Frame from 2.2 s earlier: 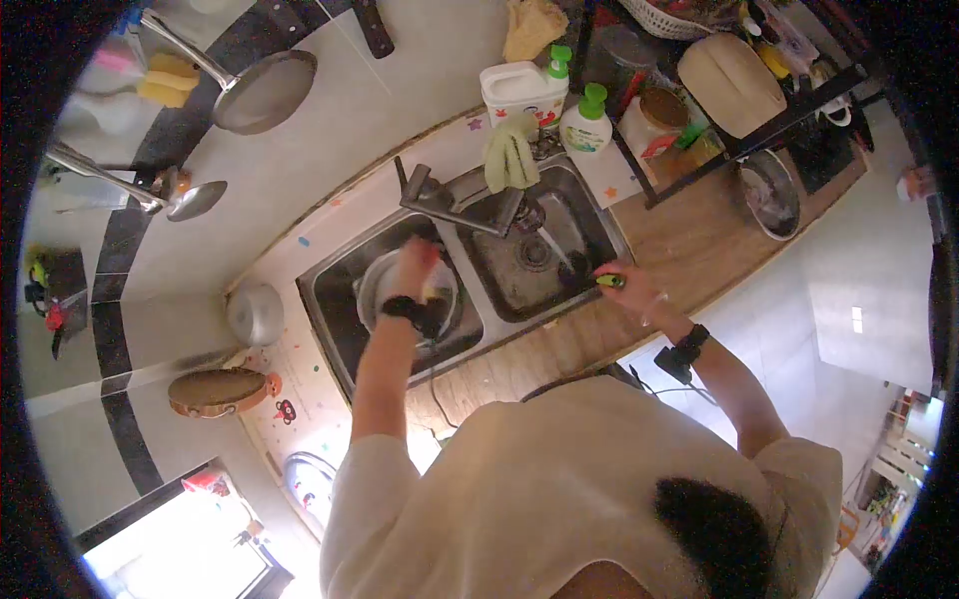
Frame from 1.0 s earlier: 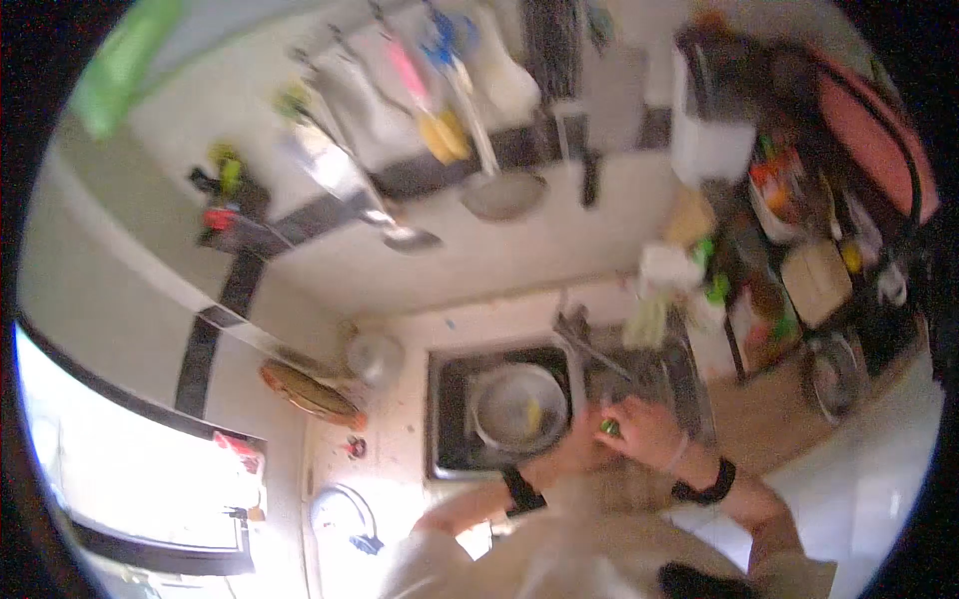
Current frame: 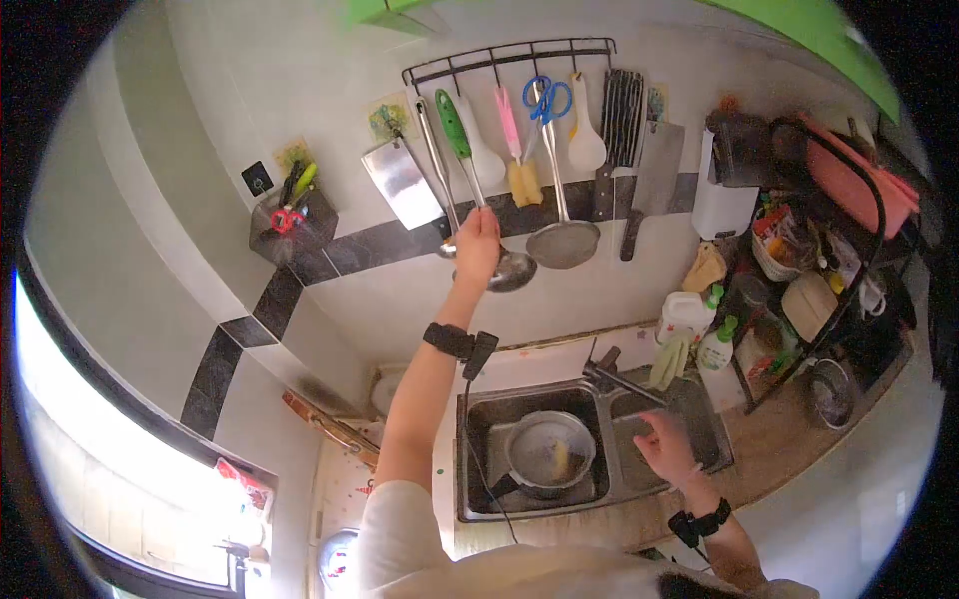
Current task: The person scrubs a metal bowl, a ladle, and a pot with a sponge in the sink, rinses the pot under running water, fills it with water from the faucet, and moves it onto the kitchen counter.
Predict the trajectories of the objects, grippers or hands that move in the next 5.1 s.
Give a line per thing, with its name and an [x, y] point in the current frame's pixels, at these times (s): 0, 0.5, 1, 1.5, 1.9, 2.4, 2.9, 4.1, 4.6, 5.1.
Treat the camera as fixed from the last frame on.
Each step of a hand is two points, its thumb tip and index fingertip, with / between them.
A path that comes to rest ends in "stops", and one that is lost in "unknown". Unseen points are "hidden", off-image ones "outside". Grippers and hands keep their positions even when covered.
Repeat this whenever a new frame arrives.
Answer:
yellow sponge cloth: [560, 455] [560, 455] [560, 455] [552, 465] [562, 473] [574, 483] [556, 419] hidden hidden hidden
left hand: [489, 208]/[496, 226] [485, 203]/[490, 222] [495, 240]/[476, 228] [520, 469]/[505, 463] [523, 471]/[505, 464] [520, 470]/[506, 464] [523, 469]/[511, 464] stops
right hand: [638, 442]/[644, 417] [615, 447]/[618, 421] [606, 457]/[607, 436] [547, 458]/[547, 457] [579, 472]/[584, 472] [569, 469]/[576, 465] [567, 416]/[560, 413] [513, 442]/[512, 446] [526, 452]/[524, 457] [531, 432]/[535, 432]

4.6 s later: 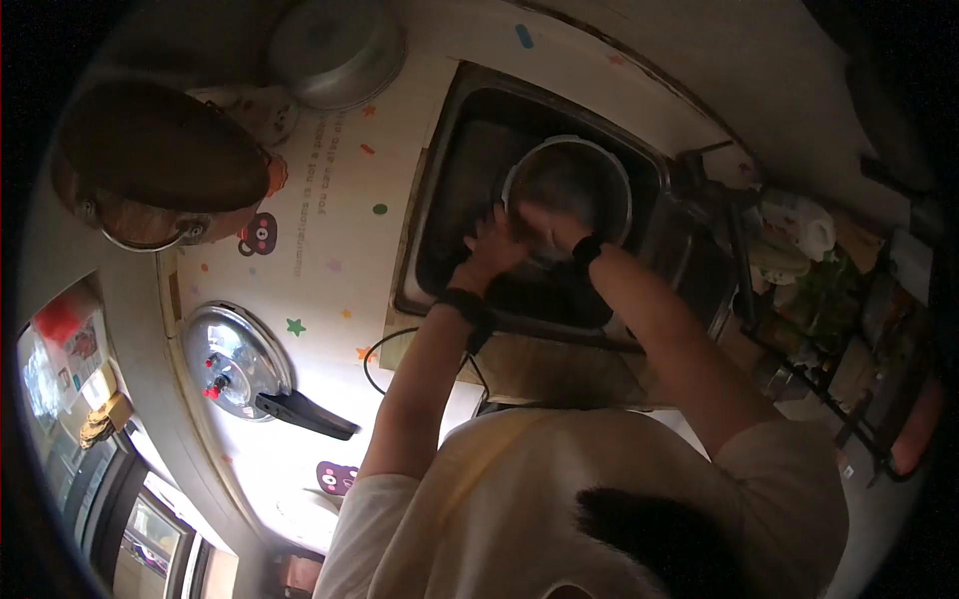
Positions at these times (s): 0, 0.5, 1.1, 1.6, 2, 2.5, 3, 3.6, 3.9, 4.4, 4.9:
yellow sponge cloth: hidden hidden [588, 182] [579, 207] [572, 226] [564, 248] [565, 217] [565, 176] [576, 172] [588, 168] [576, 184]
right hand: [528, 204]/[516, 203] [553, 181]/[549, 175] [602, 206]/[598, 187] [528, 238]/[530, 238] [550, 179]/[547, 172] [543, 243]/[545, 232] [564, 230]/[559, 212] [579, 173]/[572, 159] [588, 179]/[585, 159] [610, 187]/[593, 171] [576, 196]/[575, 179]

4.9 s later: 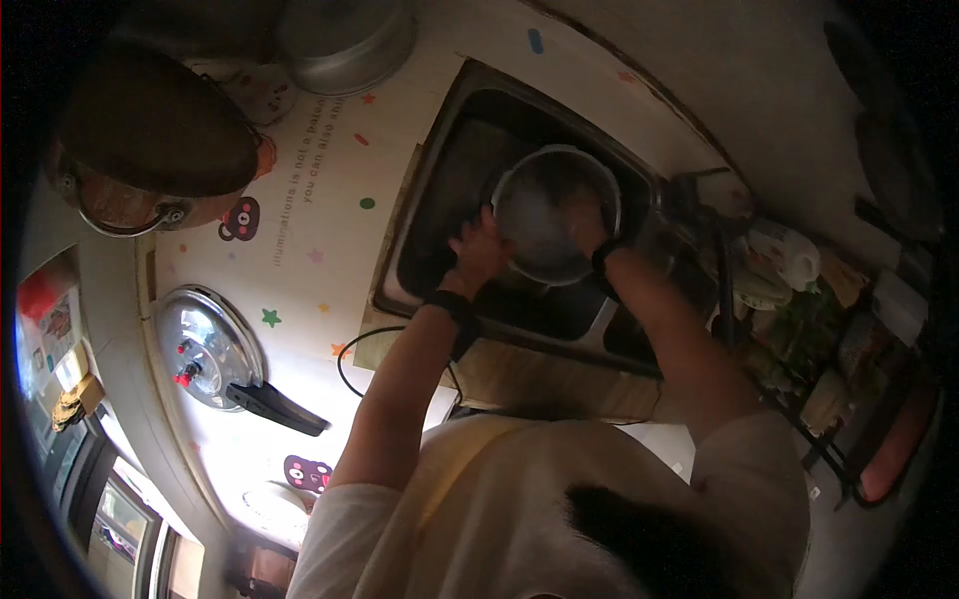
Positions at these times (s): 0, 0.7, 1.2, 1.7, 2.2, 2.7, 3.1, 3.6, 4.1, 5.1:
yellow sponge cloth: [566, 195] [566, 243] [565, 243] [539, 212] [514, 184] [514, 200] [520, 184] [515, 184] [515, 198] [514, 220]
left hand: [512, 247]/[483, 208] [511, 249]/[484, 207] [507, 235]/[492, 210] [504, 235]/[484, 198] [510, 241]/[488, 201] [512, 245]/[486, 202] [511, 246]/[488, 204] [513, 241]/[496, 209] [510, 205]/[489, 205] [518, 234]/[487, 203]
right hand: [565, 207]/[566, 189] [578, 208]/[569, 195] [537, 265]/[532, 258] [522, 182]/[527, 170] [511, 191]/[506, 191] [510, 211]/[509, 208] [517, 187]/[510, 187] [523, 168]/[508, 171] [520, 174]/[500, 179] [527, 259]/[521, 251]

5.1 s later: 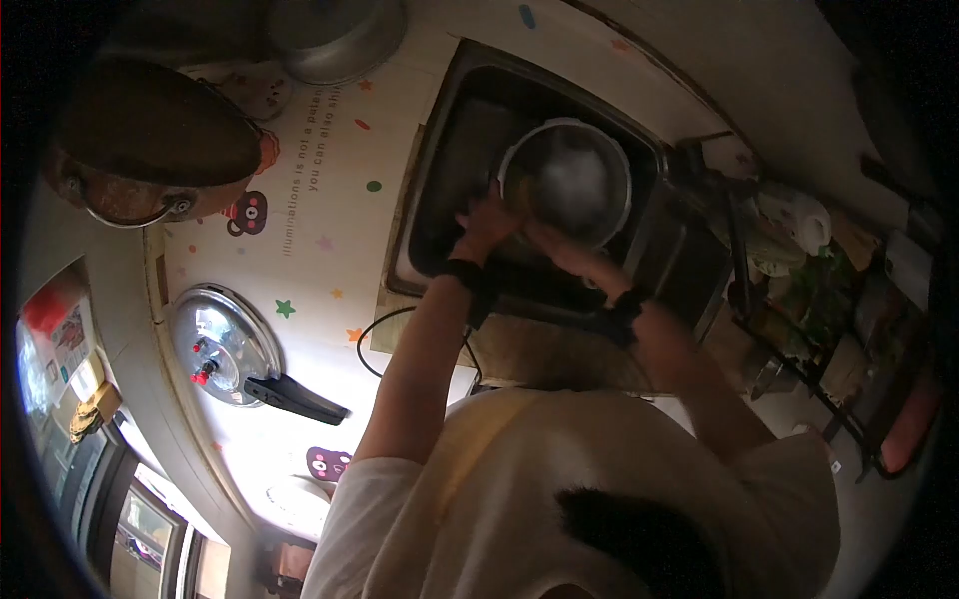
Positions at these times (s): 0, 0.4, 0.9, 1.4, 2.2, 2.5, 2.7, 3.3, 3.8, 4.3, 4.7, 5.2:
yellow sponge cloth: [523, 195] [589, 183] [581, 225] [561, 217] [530, 205] [560, 181] [584, 162] [557, 226] [575, 206] [581, 184] [585, 167] [534, 223]
left hand: [528, 209]/[495, 181] [523, 219]/[491, 182] [522, 217]/[490, 180] [523, 218]/[491, 179] [525, 211]/[494, 175] [524, 214]/[495, 182] [525, 216]/[492, 179] [521, 219]/[489, 178] [522, 216]/[493, 177] [528, 216]/[491, 177] [529, 220]/[490, 182] [503, 211]/[486, 187]
right hand: [539, 232]/[532, 225] [602, 159]/[594, 145] [570, 224]/[563, 217] [549, 150]/[557, 140] [529, 211]/[521, 204] [577, 168]/[566, 163] [589, 153]/[574, 137] [567, 269]/[564, 262] [582, 214]/[579, 207] [540, 180]/[534, 180] [569, 184]/[561, 177] [560, 224]/[563, 221]

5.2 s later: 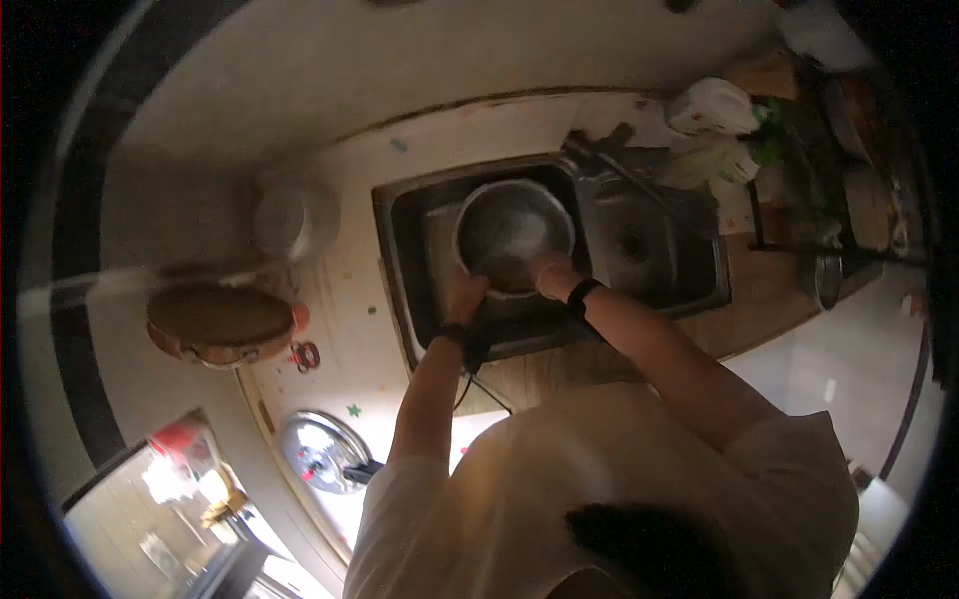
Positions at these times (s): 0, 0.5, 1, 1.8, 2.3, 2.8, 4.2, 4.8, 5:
metal pressure cooker pot with black handle: [514, 237] [504, 276] [521, 277] [522, 276] [543, 258] [630, 289] [631, 275] stops
yellow sponge cloth: [514, 277] [591, 284] [670, 250] [645, 272] [642, 275] [617, 270] [593, 319] [655, 262] [594, 306]
left hand: [482, 281]/[467, 270] [465, 275]/[447, 262] [516, 226]/[501, 234] [538, 225]/[522, 220] [484, 289]/[468, 256] [570, 309]/[549, 286] [573, 297]/[551, 261] [573, 289]/[556, 250] [578, 292]/[558, 253]
right hand: [533, 266]/[537, 262] [607, 256]/[590, 257] [677, 252]/[669, 241] [659, 264]/[650, 260] [658, 260]/[639, 253] [631, 268]/[632, 264] [616, 340]/[613, 335] [651, 313]/[650, 304] [591, 313]/[589, 309]

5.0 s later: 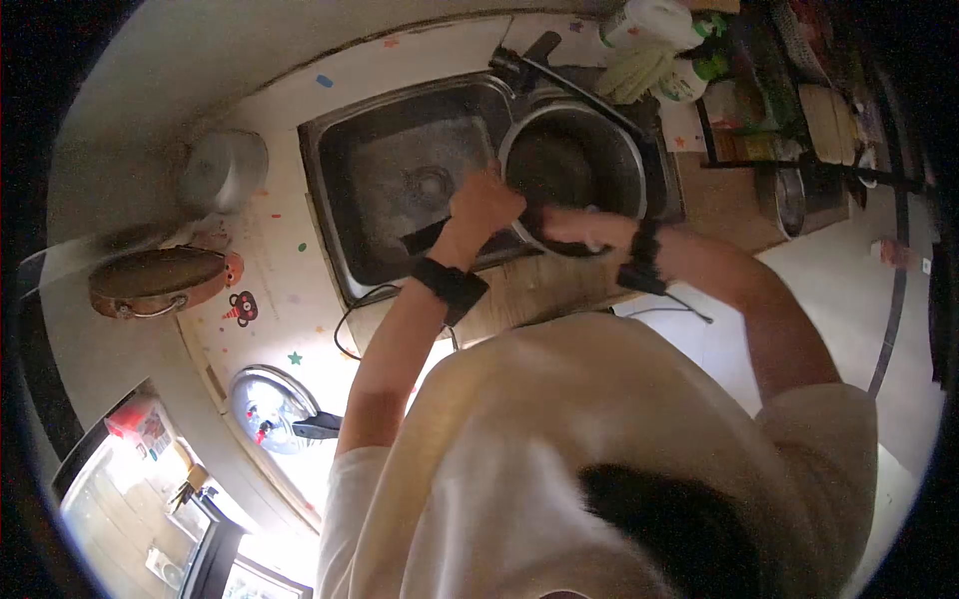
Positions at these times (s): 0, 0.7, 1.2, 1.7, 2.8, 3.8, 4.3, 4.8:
yellow sponge cloth: [533, 222] [524, 173] [524, 149] [565, 229] hidden [547, 142] [523, 144] [595, 158]
left hand: [509, 197]/[486, 161] [523, 219]/[509, 168] [523, 223]/[494, 169] [526, 216]/[489, 171] [516, 212]/[477, 165] [522, 217]/[478, 177] [524, 216]/[482, 173] [520, 218]/[486, 180]
right hand: [531, 229]/[529, 225] [521, 158]/[515, 164] [541, 143]/[535, 121] [598, 234]/[588, 231] [511, 212]/[500, 206] [567, 127]/[569, 130] [535, 136]/[534, 133] [620, 197]/[615, 186]

